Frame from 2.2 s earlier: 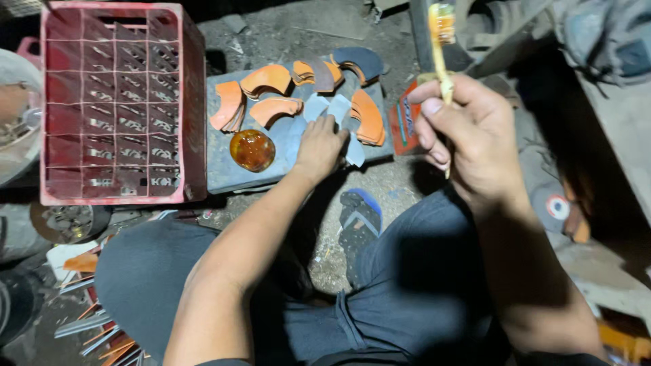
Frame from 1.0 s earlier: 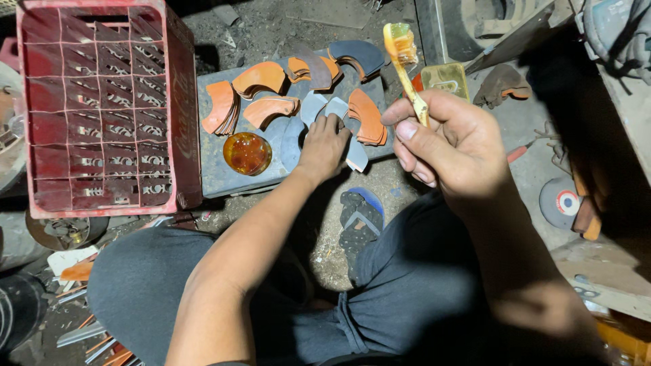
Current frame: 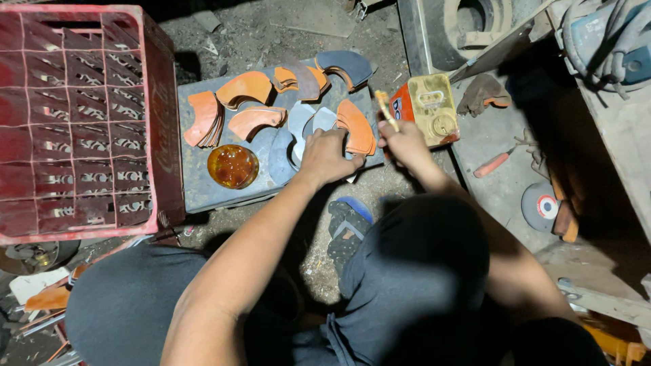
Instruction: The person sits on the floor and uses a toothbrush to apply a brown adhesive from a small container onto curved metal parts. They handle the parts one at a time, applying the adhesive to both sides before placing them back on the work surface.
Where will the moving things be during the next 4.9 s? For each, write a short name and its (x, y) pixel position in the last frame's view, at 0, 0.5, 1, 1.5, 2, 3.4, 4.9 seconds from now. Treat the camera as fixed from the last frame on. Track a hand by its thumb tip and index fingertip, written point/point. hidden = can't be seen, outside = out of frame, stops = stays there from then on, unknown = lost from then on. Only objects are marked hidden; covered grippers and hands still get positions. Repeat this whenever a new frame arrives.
yellow toothbrush: (390, 117) (383, 111) (387, 99) (477, 65) (502, 158) (480, 141) (354, 88)
light blue-grey curved part: (331, 132) (331, 132) (331, 132) (338, 143) (340, 146) (351, 160) (347, 158)
stack of orange curved parts: (357, 126) (358, 116) (358, 107) (359, 113) (359, 113) (359, 113) (348, 102)
left hand: (359, 159)/(344, 144) (368, 141)/(359, 128) (374, 135)/(361, 122) (335, 175)/(337, 138) (330, 159)/(334, 151) (368, 178)/(361, 154) (345, 163)/(345, 154)
right hand: (380, 118)/(378, 135) (375, 113)/(380, 133) (380, 100)/(381, 120) (453, 81)/(451, 79) (460, 181)/(446, 143) (458, 173)/(446, 143) (347, 115)/(376, 88)

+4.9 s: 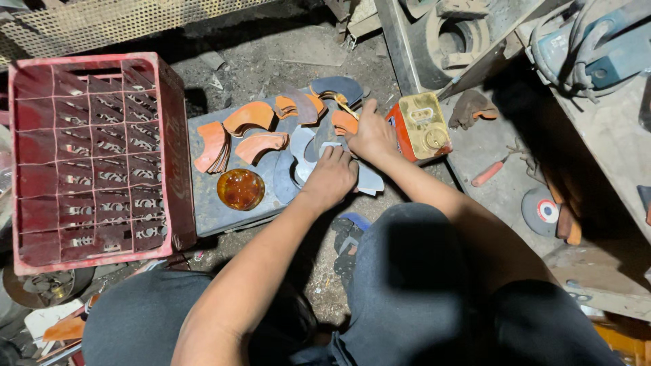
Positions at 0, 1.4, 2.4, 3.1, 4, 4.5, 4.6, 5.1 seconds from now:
yellow toothbrush: (350, 111) (297, 171) (312, 160) (290, 197) (307, 167) (278, 194) (294, 177) (424, 70)
light blue-grey curved part: (348, 175) (246, 159) (214, 171) (274, 186) (255, 180) (249, 196) (253, 192) (197, 202)
pale peach curved part with orange stains: hidden (188, 119) (229, 174) (261, 193) (224, 182) (224, 185) (226, 186) (346, 98)
grey curved part: (301, 145) (278, 170) (285, 166) (292, 150) (291, 159) stops
left hand: (346, 179)/(346, 171) (225, 166)/(272, 173) (228, 200)/(241, 180) (242, 195)/(264, 175) (226, 194)/(233, 185) (212, 196)/(228, 182) (215, 195)/(231, 182) (168, 195)/(181, 181)
right hand: (345, 135)/(370, 109) (273, 210)/(276, 172) (290, 191)/(282, 182) (277, 203)/(266, 195) (287, 194)/(287, 190) (268, 227)/(277, 200) (272, 218)/(282, 191) (397, 117)/(407, 100)

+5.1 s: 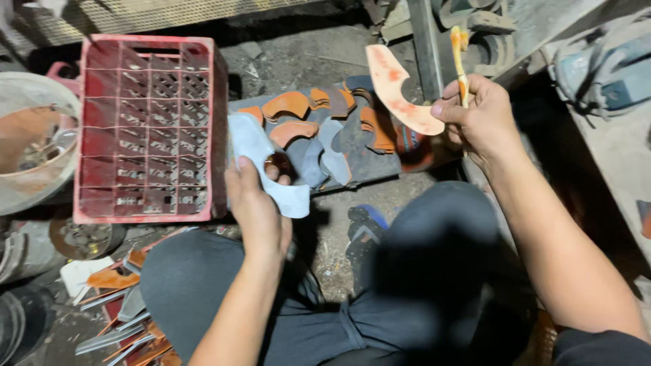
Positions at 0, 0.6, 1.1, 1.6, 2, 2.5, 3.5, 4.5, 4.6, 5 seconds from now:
yellow toothbrush: (462, 76) (428, 132) (449, 92) (313, 177) (283, 174) (317, 165) (413, 116) (383, 148) (386, 147) (382, 152)
light blue-grey curved part: (259, 168) (281, 160) (280, 162) (275, 173) (219, 183) (135, 161) (320, 144) (347, 185) stops
pale peach curved part with orange stains: (395, 94) (389, 124) (379, 131) stops
left hand: (244, 158)/(253, 148) (261, 148)/(275, 145) (262, 154)/(272, 142) (255, 174)/(269, 152) (220, 226)/(241, 195) (156, 184)/(135, 177) (281, 172)/(320, 165) (336, 238)/(338, 214) (341, 242)/(336, 211) (343, 243)/(339, 205)
right hand: (433, 114)/(444, 100) (404, 139)/(415, 138) (430, 105)/(435, 108) (295, 205)/(305, 185) (271, 207)/(277, 200) (309, 192)/(318, 192) (397, 128)/(392, 105) (373, 156)/(357, 118) (376, 151)/(353, 119) (366, 154)/(340, 144)

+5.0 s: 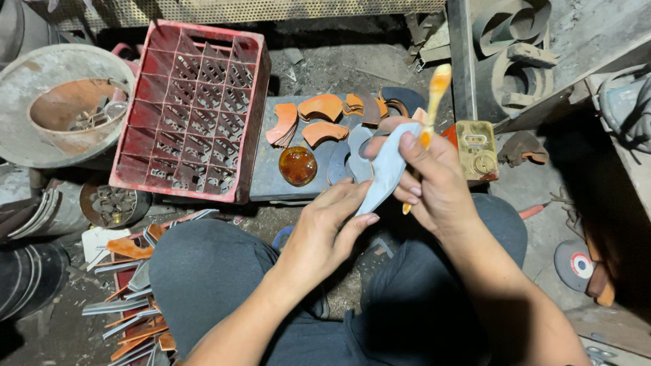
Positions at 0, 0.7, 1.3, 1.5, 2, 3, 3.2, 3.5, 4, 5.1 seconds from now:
yellow toothbrush: (426, 134) (341, 142) (301, 162) (299, 161) (298, 163) (327, 164) (333, 136) (321, 159) (318, 161) (332, 143)
light blue-grey curved part: (387, 168) (199, 107) (186, 103) (196, 99) (209, 106) (234, 172) (222, 169) (237, 182) (237, 174) (242, 169)
left hand: (374, 221)/(375, 182) (219, 150)/(229, 124) (183, 137)/(217, 126) (189, 132)/(222, 121) (213, 142)/(231, 122) (218, 208)/(241, 189) (212, 212)/(234, 190) (214, 217)/(245, 201) (213, 213)/(245, 195) (220, 204)/(248, 188)
right hand: (411, 132)/(384, 124) (348, 148)/(342, 143) (315, 163)/(312, 152) (308, 163)/(305, 152) (313, 165)/(304, 152) (339, 176)/(333, 163) (348, 165)/(345, 156) (335, 172)/(334, 167) (332, 179)/(330, 170) (348, 175)/(347, 164)

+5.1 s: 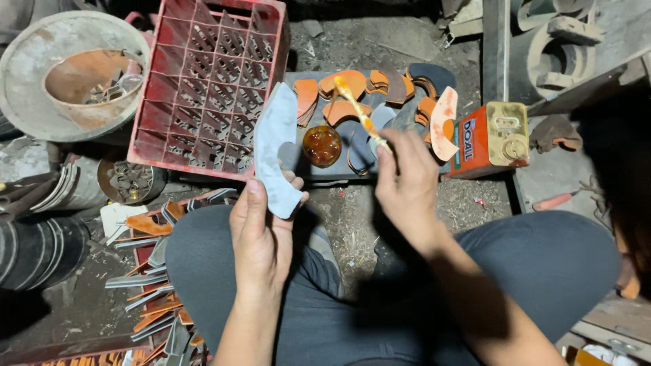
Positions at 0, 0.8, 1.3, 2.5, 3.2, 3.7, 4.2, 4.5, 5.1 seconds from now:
yellow toothbrush: (366, 122) (344, 159) (342, 161) (358, 173) (372, 164) (363, 156) (379, 157) (379, 155) (372, 158)
light blue-grey curved part: (273, 147) (276, 152) (272, 149) (314, 152) (321, 154) (321, 156) (318, 154) (312, 154) (306, 154)
left hand: (251, 185)/(278, 169) (253, 188)/(279, 169) (250, 185)/(279, 171) (279, 180)/(314, 169) (286, 182)/(321, 175) (288, 183)/(323, 176) (285, 185)/(320, 176) (283, 186)/(316, 174) (276, 185)/(310, 172)
right hand: (381, 157)/(381, 145) (355, 167)/(354, 159) (354, 162)/(353, 154) (390, 189)/(384, 178) (400, 181)/(393, 170) (393, 178)/(389, 167) (402, 177)/(398, 168) stops

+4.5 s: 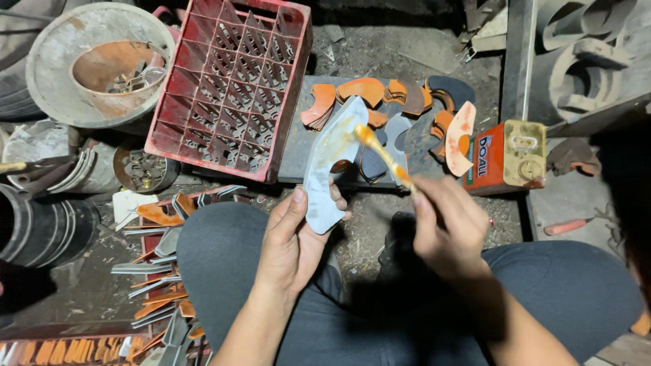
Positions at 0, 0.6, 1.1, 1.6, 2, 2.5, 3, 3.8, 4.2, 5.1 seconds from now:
yellow toothbrush: (395, 168) (387, 170) (387, 178) (412, 149) (428, 141) (418, 164) (416, 160) (394, 172) (378, 188) (421, 170)
light blue-grey curved part: (328, 161) (322, 161) (324, 160) (337, 165) (340, 168) (344, 167) (349, 172) (349, 169) (347, 170) (343, 171)
left hand: (297, 191)/(329, 181) (290, 189)/(324, 178) (288, 188)/(324, 179) (298, 193)/(336, 188) (300, 195)/(338, 190) (306, 196)/(342, 193) (312, 200)/(345, 198) (313, 198)/(346, 193) (312, 197)/(342, 197) (306, 195)/(341, 190)
right hand: (415, 194)/(411, 183) (414, 195)/(411, 181) (420, 194)/(414, 182) (435, 176)/(431, 164) (445, 172)/(445, 159) (445, 181)/(443, 168) (434, 190)/(434, 177) (421, 199)/(419, 185) (409, 210)/(405, 198) (447, 191)/(447, 179)

